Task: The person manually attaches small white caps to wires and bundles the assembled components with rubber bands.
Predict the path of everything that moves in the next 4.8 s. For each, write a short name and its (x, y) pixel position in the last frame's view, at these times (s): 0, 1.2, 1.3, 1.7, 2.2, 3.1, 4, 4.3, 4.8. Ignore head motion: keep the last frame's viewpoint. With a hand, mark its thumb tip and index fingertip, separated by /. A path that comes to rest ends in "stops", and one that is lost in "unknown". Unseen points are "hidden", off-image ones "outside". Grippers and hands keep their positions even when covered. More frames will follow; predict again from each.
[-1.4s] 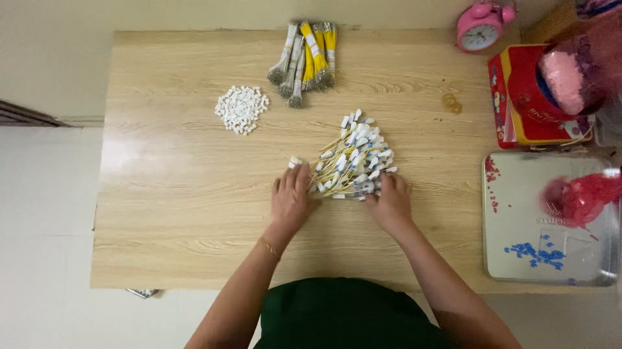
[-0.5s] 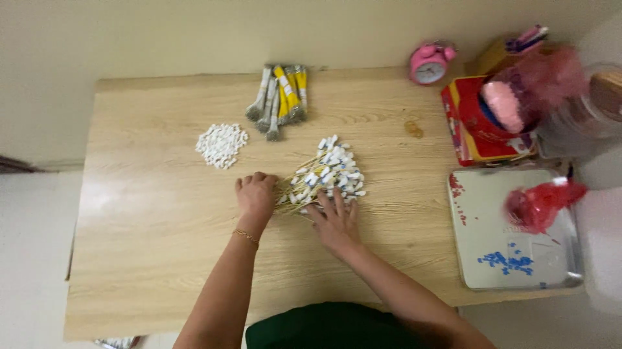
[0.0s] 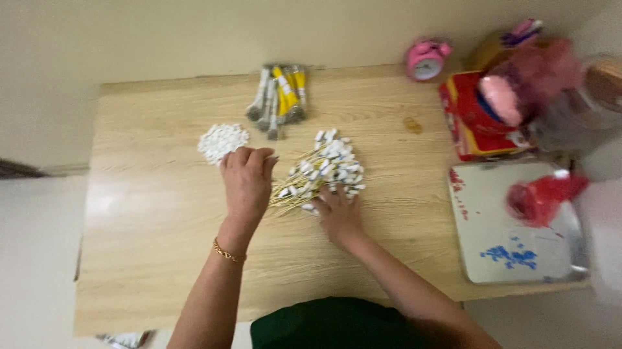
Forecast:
yellow wire with white connector: (271, 158) (318, 208) (321, 211) (333, 208) (332, 194) (270, 209) (253, 227) (250, 229) (276, 216)
left hand: (273, 159)/(269, 154) (312, 210)/(309, 187) (315, 215)/(315, 196) (325, 215)/(330, 212) (296, 204)/(297, 211) (267, 213)/(271, 213) (243, 226)/(249, 225) (238, 229)/(243, 232) (224, 178)/(218, 174)
right hand: (321, 217)/(311, 199) (316, 217)/(318, 204) (319, 221)/(321, 208) (341, 209)/(335, 206) (369, 181)/(361, 183) (274, 213)/(275, 209) (251, 233)/(256, 232) (249, 234)/(253, 235) (270, 217)/(274, 225)

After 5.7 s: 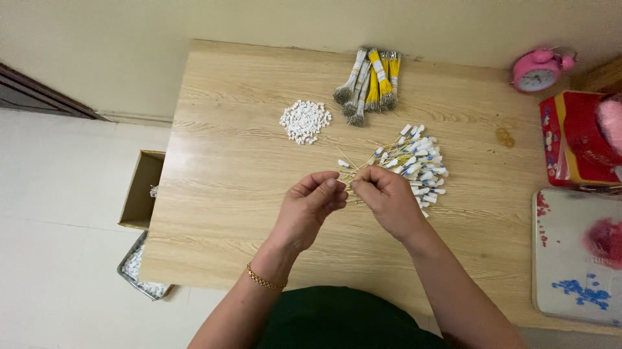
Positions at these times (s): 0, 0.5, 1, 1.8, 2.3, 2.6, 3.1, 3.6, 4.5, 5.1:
yellow wire with white connector: (357, 185) (349, 202) (345, 206) (355, 197) (353, 200) (355, 203) (350, 200) (341, 215) (354, 228) (354, 228)
small white cap: (339, 178) (340, 200) (335, 200) (339, 198) (341, 197) (343, 200) (339, 197) (331, 213) hidden hidden
left hand: (329, 182)/(336, 176) (335, 202)/(341, 202) (329, 200)/(335, 203) (329, 200)/(337, 193) (331, 200)/(338, 194) (334, 201)/(341, 196) (332, 199)/(338, 195) (332, 216)/(335, 217) (315, 214)/(315, 207) (338, 178)/(332, 157)
right hand: (356, 183)/(355, 190) (350, 201)/(352, 207) (346, 207)/(346, 209) (358, 199)/(358, 203) (353, 202)/(354, 204) (353, 205)/(354, 206) (351, 203)/(350, 204) (341, 217)/(345, 218) (349, 165)/(352, 163) (384, 155)/(374, 151)

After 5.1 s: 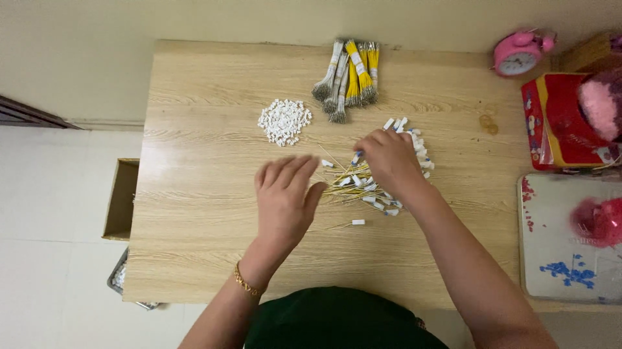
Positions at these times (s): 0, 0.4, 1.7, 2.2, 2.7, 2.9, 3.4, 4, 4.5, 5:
heap of small white caps: (285, 121) (285, 121) (285, 121) (285, 121) (279, 127) (281, 129) (263, 145) (258, 174) stops
yellow wire with white connector: (355, 160) (383, 198) (338, 197) (354, 184) (377, 193) (374, 195) (358, 204) (375, 196) (358, 182) (340, 212)
small white cap: hidden hidden hidden hidden hidden hidden hidden hidden (324, 171) (332, 209)
left hand: (321, 181)/(313, 160) (356, 202)/(355, 199) (323, 197)/(327, 193) (320, 173)/(322, 170) (320, 124)/(313, 112) (313, 128)/(310, 123) (283, 171)/(281, 169) (291, 118)/(289, 118) (321, 175)/(321, 170) (324, 214)/(330, 207)
right hand: (368, 152)/(358, 149) (407, 199)/(398, 188) (339, 201)/(338, 200) (348, 189)/(349, 190) (373, 196)/(374, 200) (369, 199)/(369, 201) (353, 207)/(355, 210) (369, 200)/(369, 203) (355, 185)/(356, 190) (341, 211)/(344, 217)

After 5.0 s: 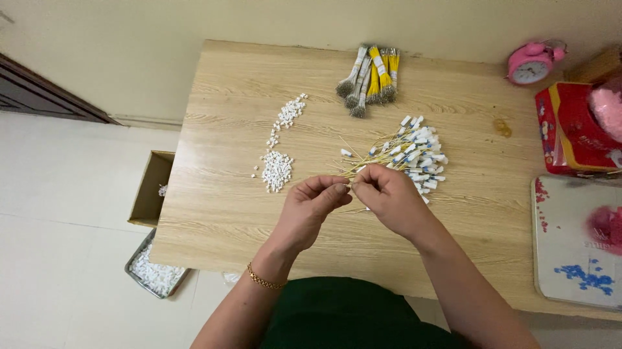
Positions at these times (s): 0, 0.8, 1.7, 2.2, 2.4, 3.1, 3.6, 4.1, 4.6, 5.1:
yellow wire with white connector: (355, 184) (358, 187) (362, 204) (358, 204) (359, 203) (348, 210) stops
yellow wire with white connector: hidden hidden hidden hidden hidden hidden (365, 162) (380, 153) (362, 173) (350, 181)
small white cap: (347, 184) (349, 187) (348, 202) (346, 203) (347, 201) (334, 213) (326, 214) (318, 214) stops
left hand: (339, 188)/(345, 183) (341, 187)/(349, 191) (336, 200)/(342, 194) (337, 201)/(342, 196) (337, 200)/(342, 195) (331, 214)/(333, 212) (318, 205)/(319, 196) (375, 161)/(372, 160) (343, 179)/(343, 182) (337, 188)/(343, 182)
right hand: (356, 186)/(358, 192) (357, 189)/(358, 192) (359, 203)/(358, 204) (356, 203)/(354, 205) (355, 203)/(354, 206) (353, 205)/(357, 209) (371, 161)/(364, 160) (389, 164)/(383, 152) (374, 187)/(376, 166) (350, 184)/(353, 181)

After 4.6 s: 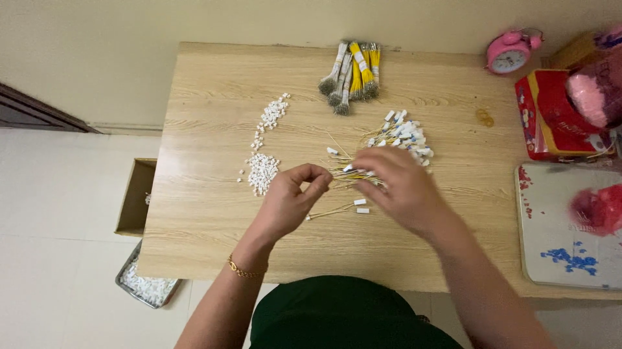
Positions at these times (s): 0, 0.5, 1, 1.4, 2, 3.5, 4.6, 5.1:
yellow wire with white connector: (346, 172) (334, 180) (334, 181) (339, 187) (341, 184) (333, 196) stops
small white cap: hidden hidden hidden hidden (244, 178) (319, 195) stops
left hand: (327, 179)/(328, 181) (322, 188)/(328, 181) (320, 183)/(322, 178) (279, 183)/(277, 176) (244, 182)/(243, 179) (313, 198)/(317, 192) stops
right hand: (358, 185)/(358, 164) (334, 183)/(337, 180) (334, 182)/(336, 183) (335, 190)/(337, 191) (337, 185)/(339, 191) (331, 196)/(332, 199) (329, 194)/(331, 198) (333, 192)/(334, 194)

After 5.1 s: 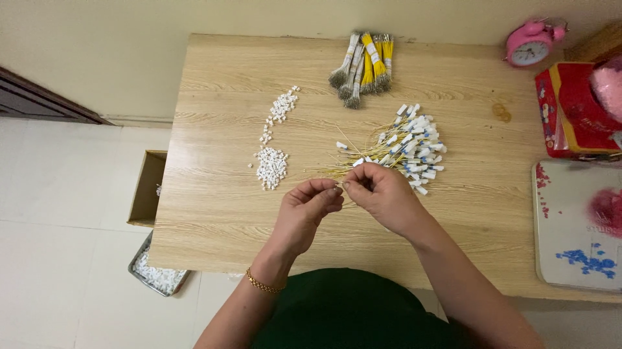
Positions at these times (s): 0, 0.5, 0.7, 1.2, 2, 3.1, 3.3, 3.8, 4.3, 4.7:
yellow wire with white connector: (348, 185) (347, 186) (349, 186) (349, 188) (348, 189) (346, 201) (343, 209) (352, 217) stops
yellow wire with white connector: (347, 148) (347, 148) (347, 148) (347, 148) (347, 148) (347, 148) (347, 148) (346, 152) (394, 101) (403, 144)
small white cap: (337, 185) (336, 185) (336, 186) (336, 187) (335, 188) (337, 206) (329, 215) (324, 215) (315, 214) hidden
left hand: (330, 190)/(333, 185) (330, 188)/(335, 188) (330, 188)/(334, 183) (330, 190)/(333, 184) (328, 190)/(333, 184) (335, 206)/(339, 205) (327, 217)/(328, 214) (314, 210)/(314, 201) (326, 163)/(314, 138) (375, 166)/(377, 158)
right hand: (348, 185)/(348, 187) (346, 189)/(348, 191) (347, 187)/(349, 190) (347, 190)/(351, 192) (347, 191)/(352, 194) (343, 206)/(345, 207) (345, 205)/(352, 210) (340, 158)/(348, 154) (396, 105)/(392, 102) (407, 140)/(401, 134)

